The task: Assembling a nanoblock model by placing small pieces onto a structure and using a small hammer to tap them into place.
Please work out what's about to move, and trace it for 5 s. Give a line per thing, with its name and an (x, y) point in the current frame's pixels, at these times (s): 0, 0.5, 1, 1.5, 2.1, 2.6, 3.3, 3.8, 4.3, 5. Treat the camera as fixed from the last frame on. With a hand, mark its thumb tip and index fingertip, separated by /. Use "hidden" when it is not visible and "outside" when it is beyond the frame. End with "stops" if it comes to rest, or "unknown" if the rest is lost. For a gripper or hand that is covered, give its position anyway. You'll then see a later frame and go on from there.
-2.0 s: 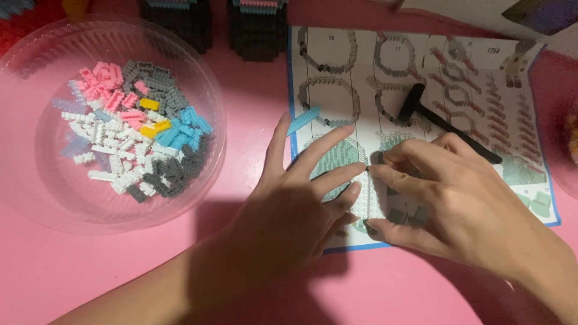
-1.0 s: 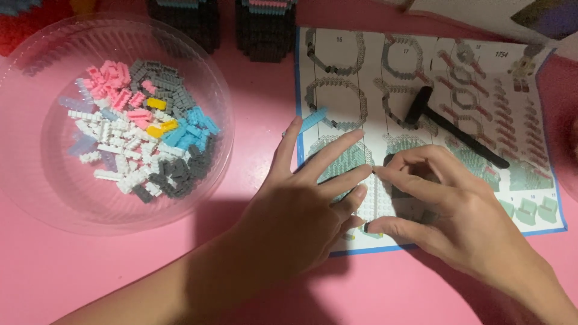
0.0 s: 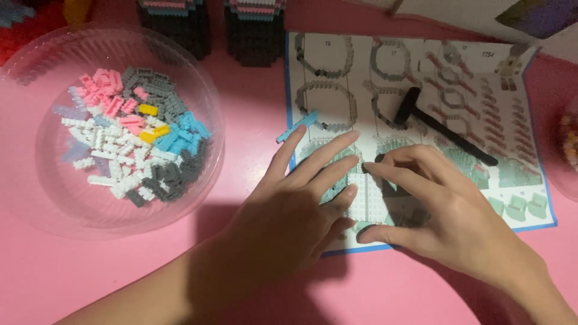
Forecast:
small black hammer: (439, 127) (439, 127) (439, 127) (439, 127) (443, 172) (426, 256) (386, 232) (382, 234) (383, 228) (453, 145)
white nanoblock plate: (371, 199) (374, 198) (374, 191) (373, 185) (371, 189) (372, 187) (377, 188) (375, 189) (377, 193) (390, 164)
left hand: (346, 217)/(346, 195) (346, 216)/(351, 195) (341, 220)/(373, 205) (338, 224)/(372, 209) (353, 208)/(363, 209) (351, 216)/(371, 210) (350, 218)/(373, 203) (344, 223)/(373, 207) (337, 222)/(371, 208) (346, 204)/(354, 185)
right hand: (366, 241)/(370, 168) (370, 227)/(371, 172) (370, 226)/(372, 186) (400, 227)/(399, 151) (478, 197)/(472, 186) (401, 242)/(410, 186) (384, 240)/(387, 174) (383, 238)/(389, 174) (385, 230)/(386, 179) (483, 151)/(481, 169)

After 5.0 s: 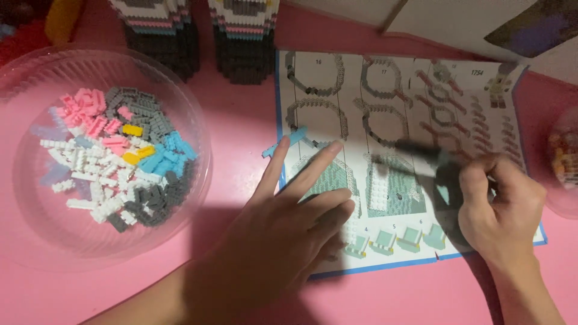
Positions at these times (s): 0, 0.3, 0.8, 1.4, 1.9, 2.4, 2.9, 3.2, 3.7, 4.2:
small black hammer: (444, 162) (429, 147) stops
white nanoblock plate: (379, 186) (379, 186) (383, 205) (367, 220) (367, 220) (367, 220) (367, 221) (366, 222) (364, 223) (365, 228)
left hand: (336, 227)/(345, 208) (345, 229)/(346, 209) (346, 230)/(347, 211) (342, 230)/(337, 219) (343, 230)/(337, 222) (342, 232)/(337, 218) (333, 234)/(331, 227) (331, 233)/(330, 226) (330, 235)/(337, 215) (341, 231)/(360, 212)
right hand: (474, 168)/(472, 186) (422, 180)/(448, 152) (372, 232)/(380, 178) (358, 245)/(363, 192) (358, 244)/(362, 193) (359, 244)/(363, 192) (359, 247)/(363, 194) (360, 252)/(361, 195) (360, 247)/(360, 195) (360, 246)/(363, 193)

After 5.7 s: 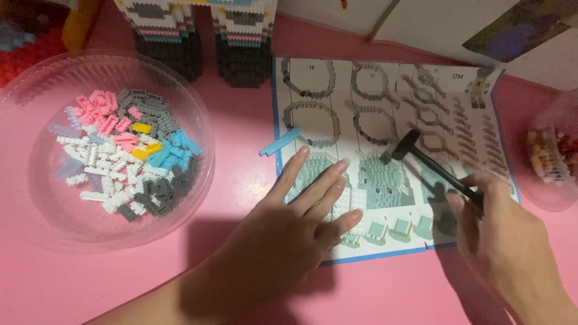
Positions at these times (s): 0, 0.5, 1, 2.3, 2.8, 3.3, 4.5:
small black hammer: (436, 168) (407, 214) (427, 213) (399, 268) (421, 281) (424, 277) (423, 225)
white nanoblock plate: (359, 204) (354, 205) (353, 206) (357, 212) (356, 217) (358, 214) (357, 222)
white nanoblock base section: (343, 203) (339, 207) (339, 207) (342, 223) stops
left hand: (334, 231)/(353, 218) (335, 225)/(354, 215) (324, 237)/(354, 213) (331, 224)/(340, 205) (327, 226)/(339, 207) (327, 235)/(339, 202) (327, 241)/(341, 202)
right hand: (457, 206)/(476, 189) (440, 250)/(429, 230) (444, 252)/(436, 229) (423, 293)/(416, 284) (405, 294)/(404, 293) (434, 297)/(423, 296) (437, 265)/(421, 253)

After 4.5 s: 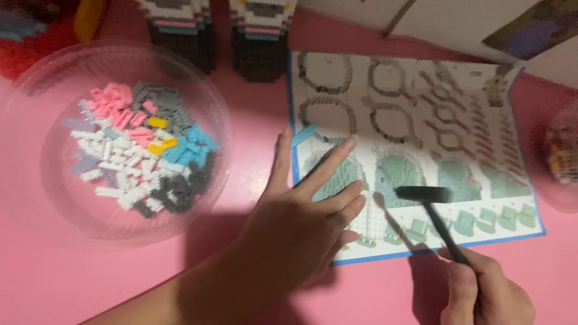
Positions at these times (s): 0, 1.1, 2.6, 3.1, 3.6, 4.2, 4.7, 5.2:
small black hammer: (439, 224) (413, 227) (462, 242) (426, 226) (424, 245) (423, 255) (424, 259) (450, 246)
white nanoblock plate: (375, 220) (371, 220) (377, 254) (377, 255) (382, 248) (380, 247) (381, 248) (377, 251)
white nanoblock base section: (360, 223) (356, 223) (364, 248) (365, 248) (368, 245) (366, 244) stops
left hand: (344, 239)/(359, 201) (346, 236)/(354, 203) (363, 242)/(364, 237) (355, 252)/(367, 237) (354, 250)/(369, 237) (358, 250)/(364, 240) (354, 250)/(367, 238) (356, 249)/(369, 237)
right hand: (452, 264)/(435, 252) (420, 264)/(421, 259) (486, 202)/(486, 232) (476, 194)/(487, 224) (474, 203)/(478, 233) (460, 204)/(466, 234) (464, 195)/(465, 231) (468, 184)/(467, 214)

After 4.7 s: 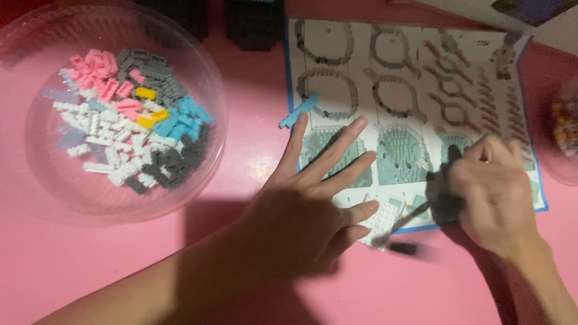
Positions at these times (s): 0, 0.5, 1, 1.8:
small black hammer: (426, 237) (453, 224) (431, 217) (467, 207)
right hand: (470, 171)/(469, 209) (473, 160)/(471, 191) (467, 160)/(471, 189) (485, 140)/(483, 178)

